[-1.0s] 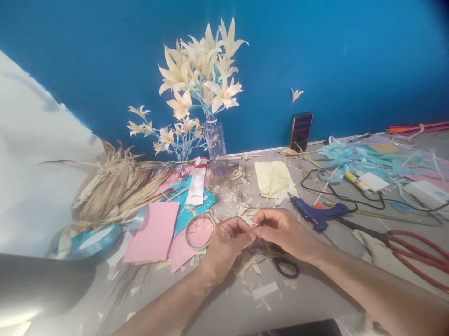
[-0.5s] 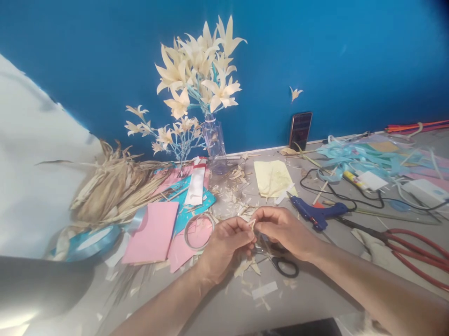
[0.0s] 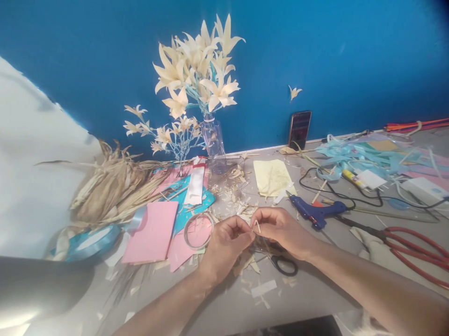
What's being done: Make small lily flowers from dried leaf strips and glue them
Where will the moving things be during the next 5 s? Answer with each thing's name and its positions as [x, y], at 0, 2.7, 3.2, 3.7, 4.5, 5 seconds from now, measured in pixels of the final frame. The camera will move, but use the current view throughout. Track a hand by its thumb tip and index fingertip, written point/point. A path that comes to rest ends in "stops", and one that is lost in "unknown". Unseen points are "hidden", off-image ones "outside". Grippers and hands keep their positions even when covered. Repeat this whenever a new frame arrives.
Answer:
smartphone in a reddish case: [299, 130] [298, 126] [300, 130] [317, 119] [246, 186] [251, 191]
left hand: [255, 233]/[249, 238] [289, 168]/[277, 180] [282, 186]/[272, 197] [262, 151]/[266, 158] [230, 188]/[262, 199] [230, 193]/[269, 206]
right hand: [256, 232]/[256, 232] [314, 113]/[299, 128] [304, 114]/[298, 117] [341, 82]/[320, 95] [262, 176]/[247, 174] [267, 189]/[246, 182]

